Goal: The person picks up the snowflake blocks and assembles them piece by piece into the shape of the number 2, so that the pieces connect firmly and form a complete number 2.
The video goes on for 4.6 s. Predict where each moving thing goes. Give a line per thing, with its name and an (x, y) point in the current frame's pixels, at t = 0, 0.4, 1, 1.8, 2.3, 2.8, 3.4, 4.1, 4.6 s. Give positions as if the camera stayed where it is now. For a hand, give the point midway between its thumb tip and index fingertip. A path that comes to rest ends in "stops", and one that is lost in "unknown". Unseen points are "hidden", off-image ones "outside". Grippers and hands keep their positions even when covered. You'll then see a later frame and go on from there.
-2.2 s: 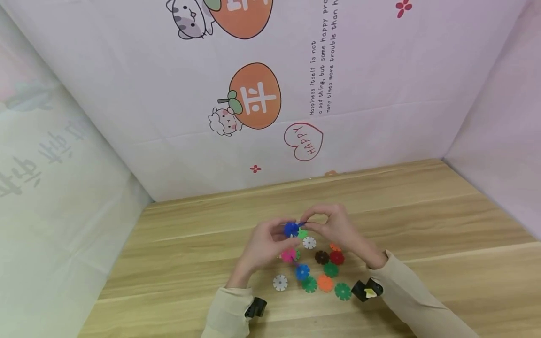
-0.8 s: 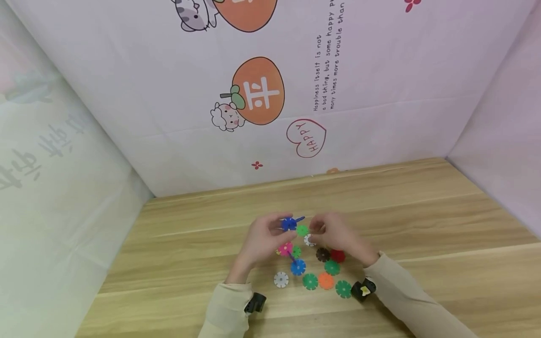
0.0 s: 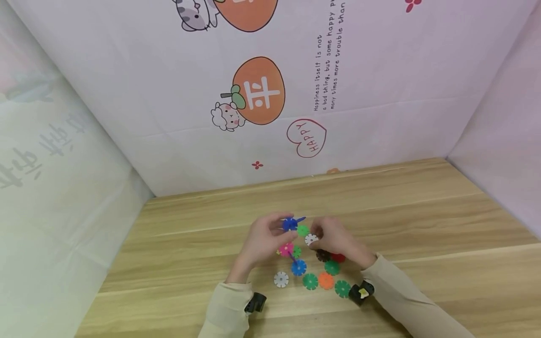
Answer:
white snowflake block: (311, 239) (312, 240) (313, 222) (311, 222) (305, 219) stops
right hand: (316, 242) (317, 238) (320, 219) (315, 216) (311, 215) stops

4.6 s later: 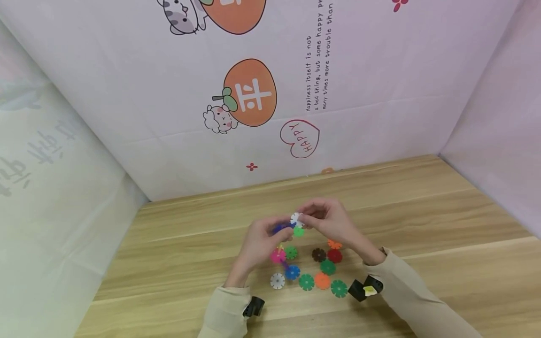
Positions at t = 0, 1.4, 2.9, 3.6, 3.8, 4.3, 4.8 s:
white snowflake block: (297, 220) (293, 220) (284, 220) (286, 220) (284, 219) stops
light green snowflake block: (298, 232) (298, 232) (298, 232) (298, 230) (300, 226) (295, 222) (293, 220)
left hand: (299, 225) (298, 219) (289, 218) stops
right hand: (303, 216) (306, 210) (300, 232) (305, 227) (307, 224) (302, 221) (299, 223)

